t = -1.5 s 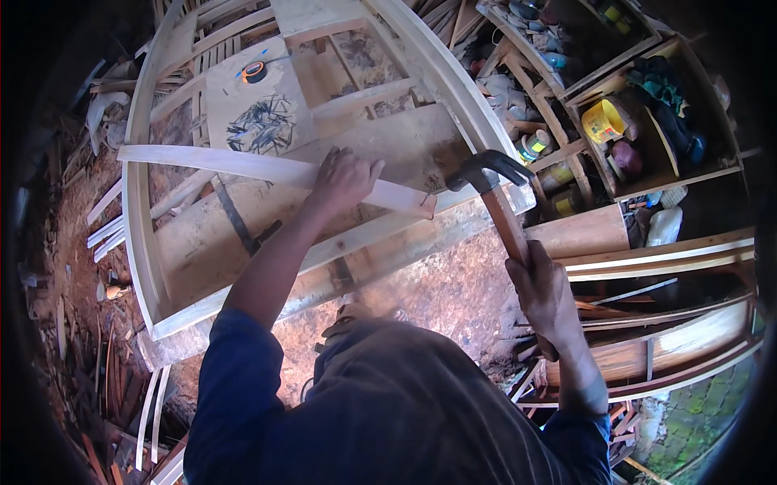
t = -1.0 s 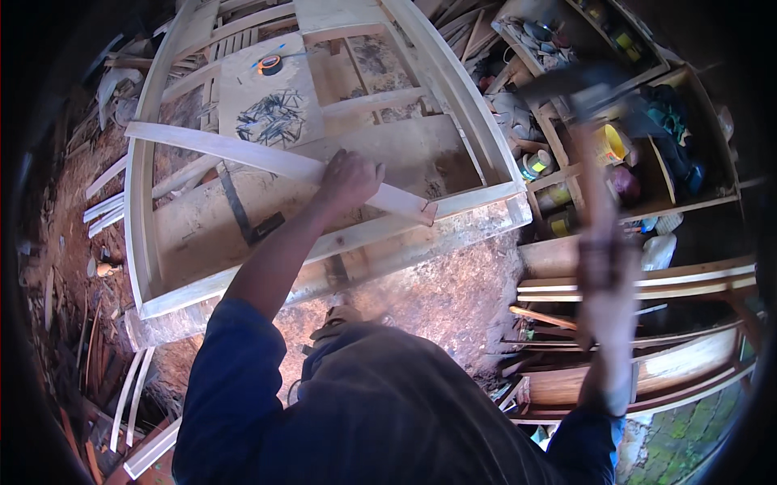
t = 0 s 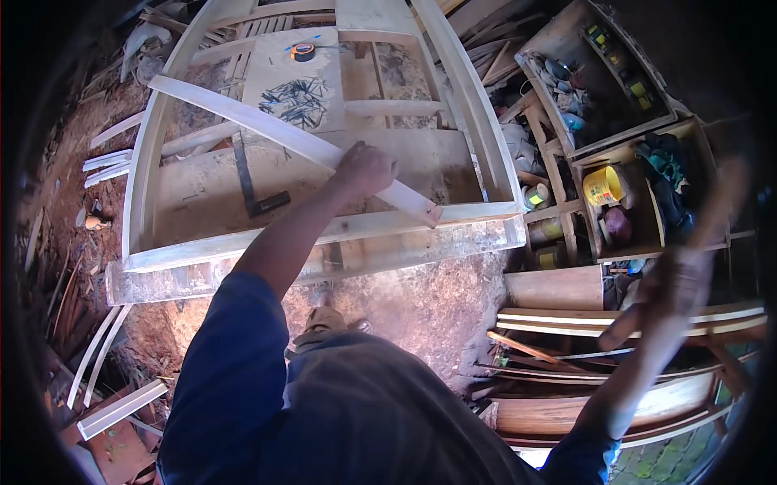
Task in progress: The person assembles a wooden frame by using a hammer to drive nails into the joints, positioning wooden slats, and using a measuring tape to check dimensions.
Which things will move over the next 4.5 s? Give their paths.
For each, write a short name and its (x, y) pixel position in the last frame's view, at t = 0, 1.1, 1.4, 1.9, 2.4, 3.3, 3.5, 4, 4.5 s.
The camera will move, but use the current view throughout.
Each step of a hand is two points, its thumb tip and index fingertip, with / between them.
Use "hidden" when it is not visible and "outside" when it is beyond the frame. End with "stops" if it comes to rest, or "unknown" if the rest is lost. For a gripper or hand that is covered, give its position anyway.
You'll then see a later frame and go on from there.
claw hammer with wooden handle: (710, 218) (480, 251) (444, 226) (256, 152) (250, 135) (165, 37) (165, 38) (206, 42) (328, 132)
flat pale wooden brace slat: (297, 141) (309, 121) (309, 121) (309, 121) (298, 127) (263, 105) (262, 105) (264, 106) (278, 104)
left hand: (403, 165)/(388, 171) (326, 367)/(326, 351) (279, 322)/(280, 314) (130, 101)/(134, 101) (173, 64)/(176, 63) (180, 67)/(182, 66) (180, 68)/(182, 67) (180, 68)/(180, 66) (289, 188)/(293, 182)
right hand: (667, 268)/(650, 274) (481, 287)/(490, 288) (448, 264)/(458, 273) (273, 175)/(287, 170) (251, 157)/(266, 157) (169, 49)/(180, 47) (170, 51)/(181, 47) (206, 63)/(215, 62) (307, 179)/(313, 192)

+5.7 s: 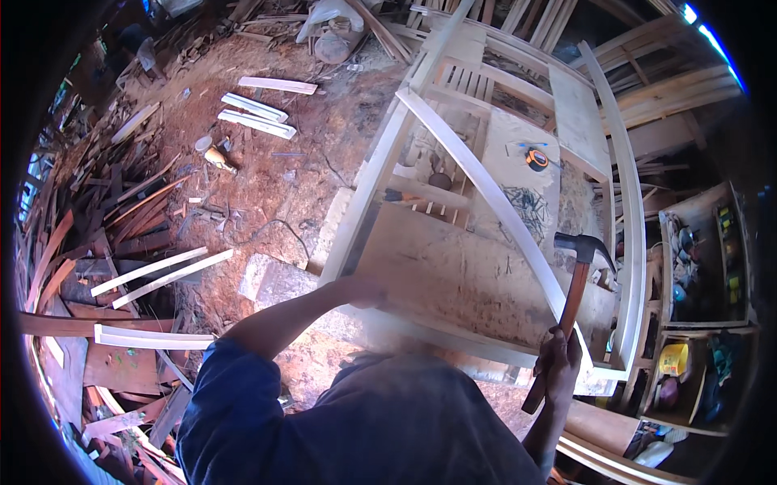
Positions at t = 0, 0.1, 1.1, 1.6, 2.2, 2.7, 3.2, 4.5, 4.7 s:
claw hammer with wooden handle: (573, 297) (568, 288) (545, 262) (564, 212) (324, 94) (409, 55) (496, 123) (540, 174) (566, 204)
metal try square: (358, 252) (358, 252) (362, 253) (364, 256) (374, 265) (384, 263) (367, 267) (362, 259) (365, 259)
left hand: (387, 303)/(382, 303) (386, 303)/(380, 304) (386, 304)/(379, 308) (382, 310)/(377, 311) (387, 317)/(382, 319) (386, 309)/(382, 313) (382, 324)/(377, 324) (384, 311)/(377, 313) (386, 309)/(380, 312)
right hand: (561, 331)/(552, 329) (556, 324)/(548, 323) (533, 296)/(526, 295) (549, 274)/(550, 269) (365, 98)/(336, 95) (418, 66)/(423, 64) (489, 180)/(492, 189) (509, 255)/(512, 260) (523, 252)/(525, 260)

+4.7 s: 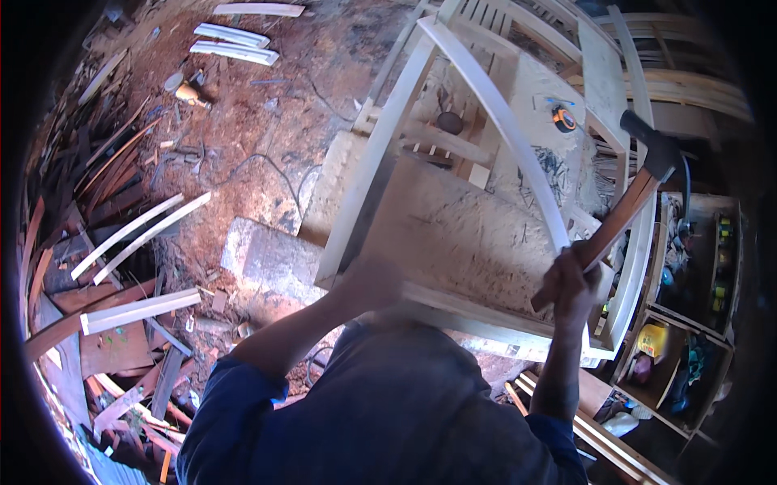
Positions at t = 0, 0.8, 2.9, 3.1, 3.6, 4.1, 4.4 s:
claw hammer with wooden handle: (622, 212) (606, 219) (582, 220) (573, 203) (558, 153) (536, 84) (511, 45)
metal try square: (368, 216) (366, 217) (367, 217) (367, 218) (366, 221) (363, 231) (368, 221)
left hand: (396, 282)/(387, 282) (396, 278)/(389, 279) (397, 282)/(391, 281) (397, 280)/(391, 281) (396, 284)/(391, 285) (396, 297)/(388, 292) (394, 293)/(388, 293)
right hand: (566, 250)/(566, 259) (558, 263)/(559, 269) (539, 261)/(539, 267) (537, 249)/(536, 256) (532, 193)/(528, 199) (536, 98)/(526, 104) (509, 38)/(502, 42)

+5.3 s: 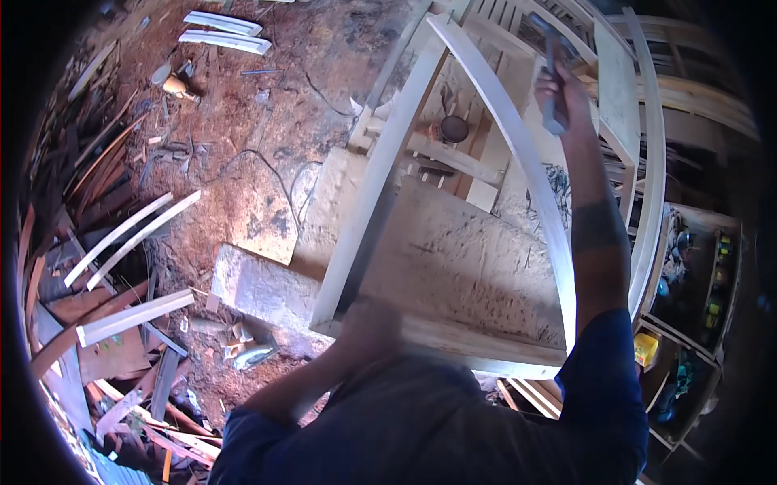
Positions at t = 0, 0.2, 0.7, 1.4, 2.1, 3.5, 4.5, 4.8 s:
claw hammer with wooden handle: (551, 67) (577, 80) (611, 125) (613, 170) (619, 184) (492, 50) (518, 64) hidden
metal try square: (368, 249) (364, 252) (361, 254) (363, 245) (361, 245) (357, 277) stops
left hand: (389, 330)/(383, 327) (391, 328)/(383, 323) (399, 318)/(388, 319) (394, 313)/(383, 312) (389, 315)/(381, 313) (428, 16)/(426, 28) (411, 134)/(386, 92) (406, 140)/(386, 97)
right hand: (547, 58)/(539, 67) (583, 84)/(570, 90) (619, 143)/(605, 146) (622, 195)/(607, 195) (626, 235)/(604, 227) (520, 75)/(532, 77) (535, 85)/(541, 92) outside/(627, 4)

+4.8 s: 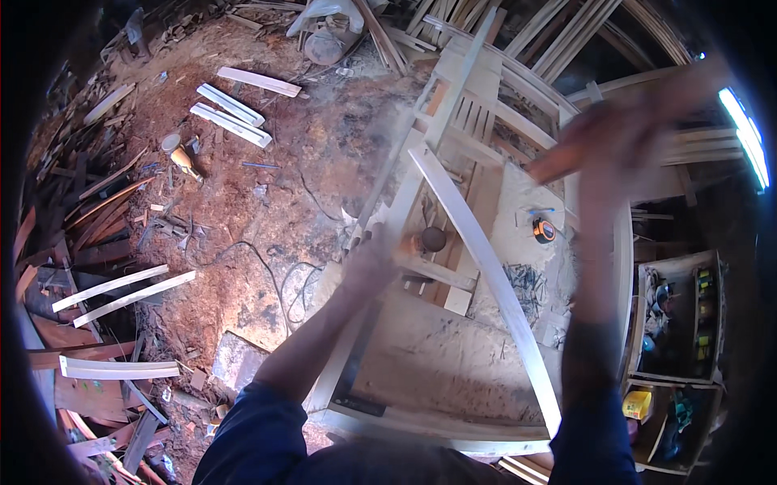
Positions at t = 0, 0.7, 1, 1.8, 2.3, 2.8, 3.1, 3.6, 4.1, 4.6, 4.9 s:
claw hammer with wooden handle: (643, 109) (446, 189) (550, 140) (553, 300) (526, 322) stops
flat pale wooden brace slat: (497, 276) (497, 276) (497, 276) (497, 276) (497, 276) (506, 362) (457, 448) (402, 425) stops
large wooden frame: (510, 242) (510, 242) (510, 242) (510, 242) (530, 281) (531, 302) (485, 361) (365, 208) stops
metal try square: (351, 370) (351, 370) (351, 370) (434, 358) (486, 371) stops
long pale wooden slat: (135, 297) (135, 297) (135, 297) (135, 297) (135, 297) (135, 297) (135, 297) (135, 297) (135, 297) (135, 297) (129, 314)
left hand: (392, 260)/(376, 221) (395, 260)/(382, 227) (403, 279)/(403, 253) (461, 397)/(456, 388) (452, 430)/(448, 420) (452, 465)/(454, 459) outside outside (163, 459)/(166, 463) (112, 344)/(108, 338) (105, 315)/(105, 308)
right hand: (573, 122)/(569, 124) (467, 228)/(478, 219) (535, 231)/(543, 225) (562, 340)/(567, 337) (546, 371)/(540, 368) (537, 426)/(539, 417) (502, 481)/(504, 474) (518, 426)/(528, 417) (201, 368)/(201, 356) (191, 372)/(198, 372) (178, 359)/(186, 365)

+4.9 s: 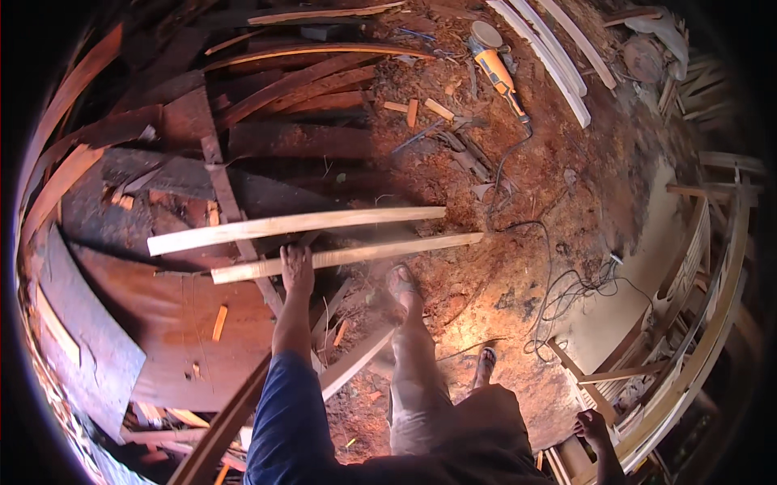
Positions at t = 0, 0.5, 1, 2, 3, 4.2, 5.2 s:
long pale wooden slat: (297, 223) (320, 216) (378, 273) hidden hidden (749, 258) hidden
long pale wooden slat: (348, 256) (349, 227) (401, 263) (752, 240) (717, 347) (722, 342) (724, 337)
left hand: (307, 259)/(306, 246) (260, 225)/(260, 210) (287, 339)/(280, 319) unknown
right hand: (578, 415)/(578, 418) (567, 400)/(565, 405) (552, 405)/(546, 410) (747, 239)/(743, 230) (720, 325)/(715, 341) (721, 310)/(716, 327) (672, 388)/(669, 388)

